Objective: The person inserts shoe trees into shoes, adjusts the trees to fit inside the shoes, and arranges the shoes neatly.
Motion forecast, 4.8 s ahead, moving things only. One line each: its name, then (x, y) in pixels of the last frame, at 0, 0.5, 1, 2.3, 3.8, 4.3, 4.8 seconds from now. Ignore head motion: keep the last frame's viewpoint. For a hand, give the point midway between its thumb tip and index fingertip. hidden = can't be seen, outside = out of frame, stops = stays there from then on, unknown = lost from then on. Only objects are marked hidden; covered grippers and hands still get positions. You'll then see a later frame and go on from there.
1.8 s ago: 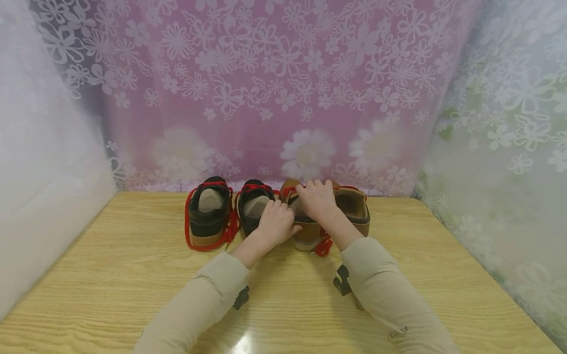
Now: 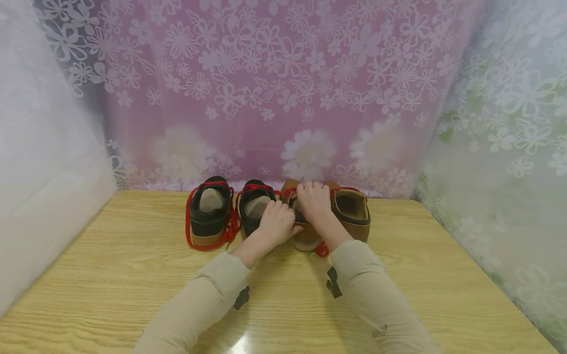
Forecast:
beige cardboard shoe tree: (366, 298) (366, 298) (366, 298) (366, 298) (376, 278) stops
left hand: (299, 228) (300, 228) (304, 225) (342, 232) (354, 229) stops
right hand: (308, 197) (308, 198) (315, 197) (365, 217) (374, 289) (372, 298) (374, 297)

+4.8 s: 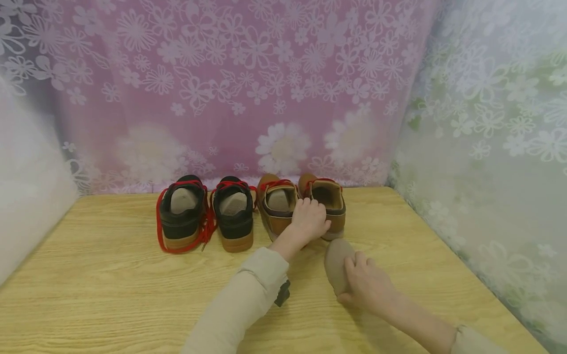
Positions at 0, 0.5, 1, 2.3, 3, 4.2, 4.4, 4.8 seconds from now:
beige cardboard shoe tree: (338, 265) (339, 266) (340, 262) (365, 216) (360, 202) (336, 197) (336, 196) (331, 195)
right hand: (351, 284) (350, 281) (354, 273) (379, 220) (373, 206) (353, 199) (352, 198) (346, 194)

